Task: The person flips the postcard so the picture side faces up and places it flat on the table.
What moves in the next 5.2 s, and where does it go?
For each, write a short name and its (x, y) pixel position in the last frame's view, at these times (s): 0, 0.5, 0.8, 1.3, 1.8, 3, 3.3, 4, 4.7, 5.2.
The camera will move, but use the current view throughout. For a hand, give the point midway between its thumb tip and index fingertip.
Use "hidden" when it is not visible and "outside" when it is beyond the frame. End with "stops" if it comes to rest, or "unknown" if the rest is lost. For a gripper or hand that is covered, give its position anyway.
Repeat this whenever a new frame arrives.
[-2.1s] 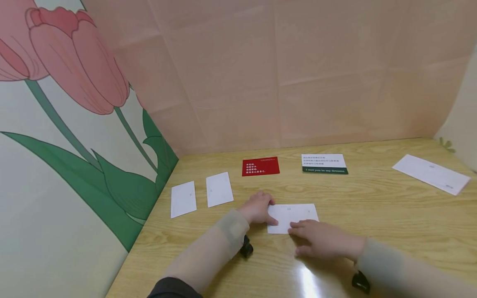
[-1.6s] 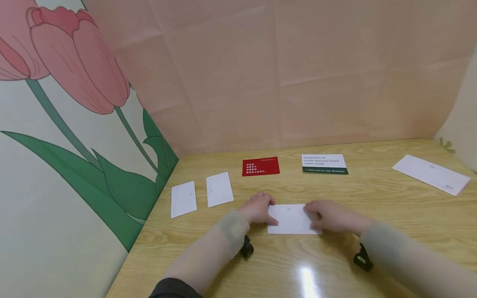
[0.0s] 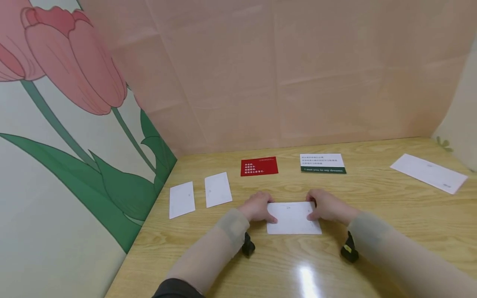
blue-bordered postcard with white back: (293, 218) (293, 216) (293, 211) (292, 198) (291, 192) (291, 188) (291, 189) (289, 192) (287, 215) (290, 217)
left hand: (285, 214) (285, 210) (285, 204) (284, 198) (281, 196) (277, 193) (272, 185) (278, 186) (284, 194) (290, 196)
right hand: (315, 212) (316, 207) (316, 200) (319, 192) (327, 183) (320, 181) (320, 181) (319, 185) (309, 217) (296, 246)

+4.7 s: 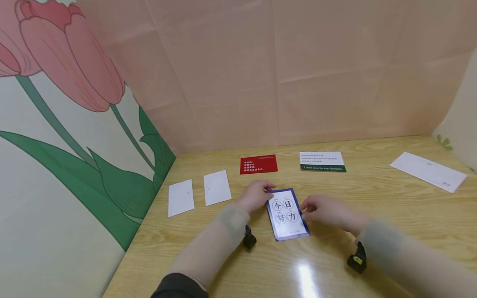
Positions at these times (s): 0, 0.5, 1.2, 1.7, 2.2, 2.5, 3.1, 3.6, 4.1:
blue-bordered postcard with white back: (287, 214) (290, 216) (302, 201) (344, 197) (370, 193) (376, 186) (373, 181) stops
dark green postcard with white back: (217, 188) (217, 188) (217, 188) (217, 188) (217, 188) (217, 188) (218, 186) (219, 188) (239, 202)
left hand: (284, 192) (290, 195) (295, 206) (283, 202) (255, 194) (246, 193) (234, 193) (233, 199) (247, 210)
right hand: (309, 216) (296, 245) (306, 223) (348, 217) (374, 211) (379, 204) (377, 196) (378, 195) unknown

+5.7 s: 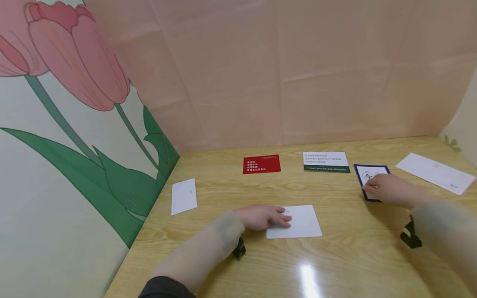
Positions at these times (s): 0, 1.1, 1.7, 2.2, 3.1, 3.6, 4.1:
left hand: (293, 226) (293, 228) (283, 219) (281, 217) (284, 215) (285, 209) (282, 203)

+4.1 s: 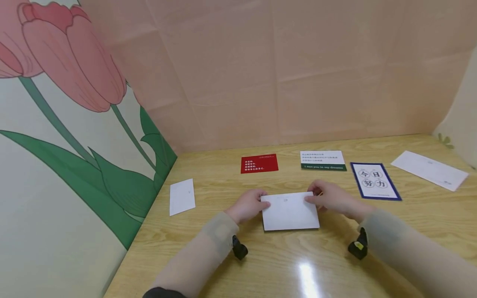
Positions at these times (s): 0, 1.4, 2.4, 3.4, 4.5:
dark green postcard with white back: (289, 211) (290, 191) (292, 190) (289, 195) (285, 211)
left hand: (279, 202) (278, 193) (279, 198) (273, 188) (273, 202)
right hand: (314, 197) (322, 180) (321, 183) (318, 186) (315, 202)

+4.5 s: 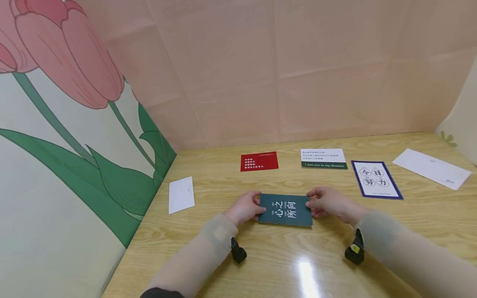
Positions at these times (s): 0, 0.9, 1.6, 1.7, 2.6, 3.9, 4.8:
dark green postcard with white back: (285, 210) (285, 212) (281, 214) (278, 214) (269, 210) (320, 192) (323, 189)
left hand: (273, 201) (278, 205) (283, 217) (283, 216) (282, 216) (235, 202) (196, 199)
right hand: (315, 201) (314, 205) (307, 216) (306, 219) (294, 229) (331, 212) (334, 208)

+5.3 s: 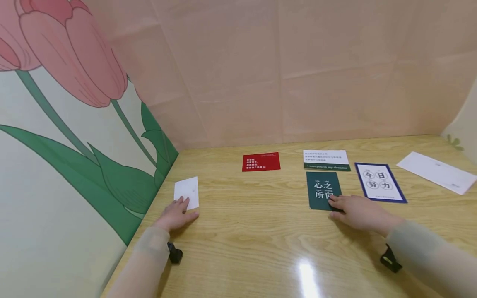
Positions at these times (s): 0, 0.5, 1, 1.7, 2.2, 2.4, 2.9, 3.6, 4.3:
white postcard: (186, 195) (206, 199) (233, 208) (269, 223) (291, 232) stops
left hand: (202, 206) (221, 214) (244, 225) (271, 239) (287, 240) (288, 239) unknown

